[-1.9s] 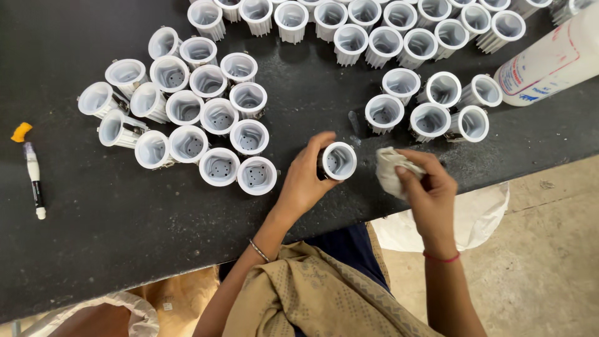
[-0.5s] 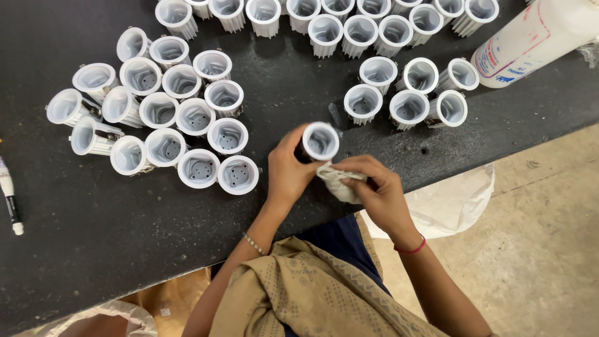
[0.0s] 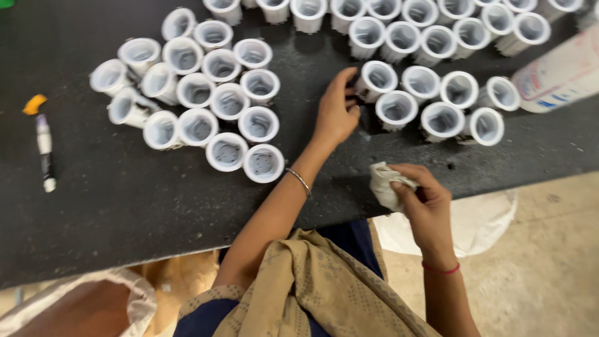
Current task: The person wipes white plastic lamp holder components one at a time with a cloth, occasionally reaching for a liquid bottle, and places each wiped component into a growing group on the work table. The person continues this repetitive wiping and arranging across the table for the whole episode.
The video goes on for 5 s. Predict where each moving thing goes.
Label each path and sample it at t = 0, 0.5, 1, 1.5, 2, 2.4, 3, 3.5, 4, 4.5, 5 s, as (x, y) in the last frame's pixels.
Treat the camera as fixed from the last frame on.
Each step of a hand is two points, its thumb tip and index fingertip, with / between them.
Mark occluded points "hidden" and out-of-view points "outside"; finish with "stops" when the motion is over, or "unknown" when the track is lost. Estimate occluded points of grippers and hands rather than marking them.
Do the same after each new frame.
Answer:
white wiping cloth: (387, 185) (359, 171) (362, 164) (311, 170) (325, 144) (353, 187) (381, 181) (378, 175) (378, 177) (328, 152) (349, 177)
white plastic lamp holder: (264, 163) (263, 160) (319, 161) (319, 155) (321, 162) (321, 158) (357, 108) (359, 117) stops
white plastic lamp holder: (259, 86) (259, 86) (259, 86) (259, 86) (259, 86) (259, 86) (259, 86) (265, 84) (329, 165) stops
left hand: (361, 107)/(355, 66) (276, 175)/(250, 143) (324, 179)/(307, 140) (323, 174)/(316, 140) (321, 178)/(315, 143) (323, 176)/(315, 141) (349, 130)/(342, 94) (281, 98)/(256, 65) (334, 186)/(324, 133) (331, 184)/(325, 150) (329, 185)/(327, 151)
right hand: (393, 183)/(390, 170) (364, 170)/(360, 156) (366, 161)/(364, 146) (346, 173)/(317, 168) (353, 153)/(329, 143) (359, 184)/(349, 172) (383, 179)/(381, 165) (380, 174)/(379, 158) (379, 174)/(379, 158) (345, 165)/(328, 147) (369, 178)/(348, 171)

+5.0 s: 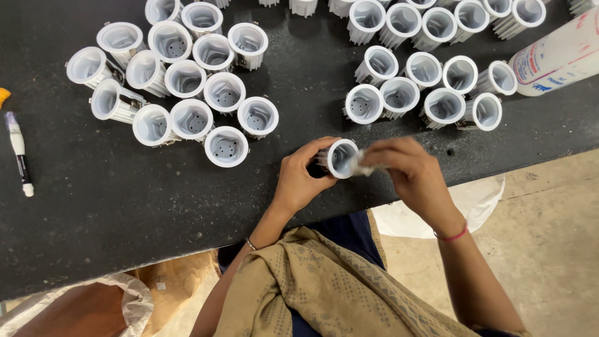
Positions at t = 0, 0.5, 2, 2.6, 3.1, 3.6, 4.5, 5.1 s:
white wiping cloth: (361, 166) (364, 169) (401, 162) (391, 162) (331, 140) (355, 160) (345, 188) (466, 175)
white plastic lamp holder: (342, 158) (340, 154) (347, 64) stops
white plastic lamp holder: (247, 42) (247, 42) (264, 37) (333, 153) (335, 158) (334, 158) (336, 155) (417, 136)
left hand: (339, 175)/(336, 140) (341, 172)/(334, 138) (279, 59)/(250, 13) (334, 171)/(327, 128) (332, 171)/(326, 138) (333, 171)/(328, 138) (337, 174)/(328, 139) (415, 157)/(403, 125)
right hand: (382, 166)/(362, 161) (373, 175)/(361, 157) (405, 160)/(409, 146) (394, 158)/(396, 143) (348, 155)/(330, 138) (383, 168)/(356, 159) (352, 188)/(348, 173) (473, 172)/(482, 159)

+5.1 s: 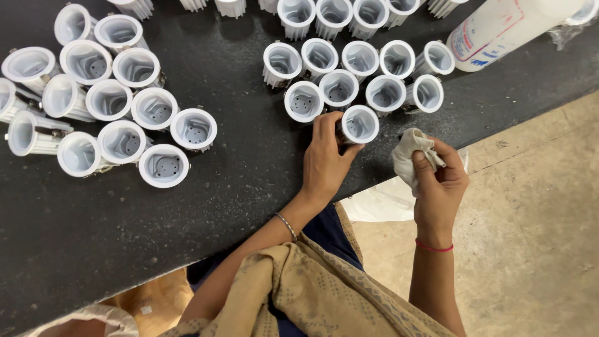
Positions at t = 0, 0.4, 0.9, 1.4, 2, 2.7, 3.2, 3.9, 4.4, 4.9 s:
white wiping cloth: (412, 157) (401, 144) (359, 149) (281, 142) (290, 160) (277, 205) (292, 220) (303, 203) (279, 179) (214, 110)
white plastic lamp holder: (194, 129) (194, 129) (258, 159) (267, 157) (268, 156) (268, 158) (282, 149) (318, 118) stops
white plastic lamp holder: (163, 166) (163, 166) (163, 166) (163, 166) (163, 166) (163, 166) (163, 166) (163, 166) (200, 152) (222, 127)
left hand: (362, 145)/(344, 115) (282, 141)/(263, 116) (269, 172)/(256, 135) (276, 171)/(259, 139) (274, 170)/(259, 137) (274, 172)/(256, 140) (292, 167)/(272, 133) (217, 172)/(177, 160) (216, 162)/(175, 142) (225, 147)/(208, 106)
right hand: (417, 153)/(424, 139) (405, 140)/(411, 127) (364, 146)/(366, 135) (289, 145)/(277, 130) (318, 166)/(287, 160) (298, 204)/(272, 193) (316, 222)/(286, 214) (324, 208)/(295, 197) (287, 177)/(270, 165) (229, 118)/(207, 101)

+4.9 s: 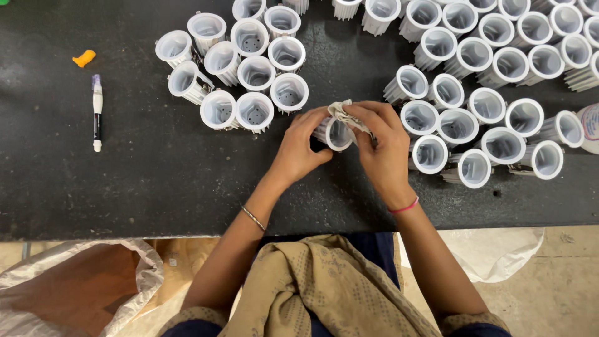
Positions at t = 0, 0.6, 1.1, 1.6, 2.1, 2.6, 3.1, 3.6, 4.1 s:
white wiping cloth: (347, 117) (357, 130) (343, 116) (343, 120) (345, 169) (377, 185) (376, 180) (371, 180) (373, 189)
white plastic lamp holder: (337, 133) (332, 122) stops
left hand: (330, 151)/(332, 110) (323, 144)/(334, 99) (333, 142)/(333, 100) (336, 142)/(333, 100) (336, 148)/(333, 104) (340, 153)/(332, 106) (342, 151)/(330, 104) (361, 189)/(349, 157) (379, 200)/(368, 166)
right hand: (355, 128)/(348, 107) (378, 144)/(355, 128) (367, 136)/(345, 117) (368, 133)/(345, 117) (351, 173)/(341, 157) (383, 179)/(375, 167) (383, 174)/(372, 164) (383, 173)/(379, 170) (391, 183)/(376, 177)

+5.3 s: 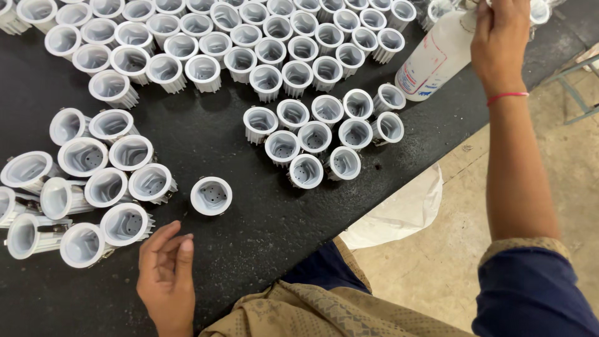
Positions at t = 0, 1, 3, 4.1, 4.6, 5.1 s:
white wiping cloth: hidden hidden hidden (252, 221) (313, 226) (318, 222)
white plastic lamp holder: (212, 196) (212, 196) (212, 196) (213, 197) (313, 95) (383, 69)
white labelled plastic bottle: (438, 54) (435, 59) (422, 94) stops
left hand: (187, 243)/(175, 227) (185, 255)/(180, 244) (223, 234)/(166, 209) (228, 205)/(200, 188) (326, 115)/(310, 67) (367, 72)/(392, 54)
right hand: (488, 12)/(489, 9) (472, 6)/(479, 12) (508, 27)/(510, 24) (268, 219)/(242, 217) (322, 228)/(307, 221) (323, 224)/(315, 218)

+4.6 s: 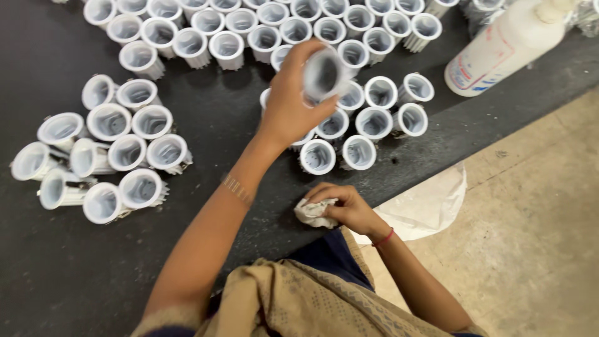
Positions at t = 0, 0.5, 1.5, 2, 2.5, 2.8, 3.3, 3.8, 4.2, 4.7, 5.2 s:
white wiping cloth: (315, 212) (320, 208) (324, 200) (309, 199) (264, 167) (232, 186) (249, 167) (264, 209) (297, 217) stops
white plastic lamp holder: (323, 75) (409, 56) (390, 67) stops
white plastic lamp holder: (168, 154) (168, 154) (181, 145) (237, 178) (249, 178) (250, 186) (246, 182) (242, 178) (261, 137) (268, 136) (268, 136)
white plastic lamp holder: (152, 123) (152, 123) (152, 123) (152, 123) (152, 123) (152, 123) (152, 123) (152, 123) (152, 123) (161, 117) (229, 178)
left hand: (337, 98)/(322, 44) (392, 59)/(421, 41) (200, 165)/(168, 136) (233, 200)/(229, 188) (251, 195)/(236, 164) (251, 197)/(238, 165) (249, 197)/(232, 164) (254, 191)/(231, 161) (279, 155)/(253, 123) (187, 125)/(137, 99) (238, 199)/(219, 150)
right hand: (324, 215)/(310, 207) (326, 211)/(317, 204) (327, 202)/(320, 191) (310, 199)/(304, 186) (267, 170)/(259, 153) (263, 188)/(227, 183) (273, 173)/(245, 164) (272, 211)/(254, 198) (297, 220)/(288, 209) stops

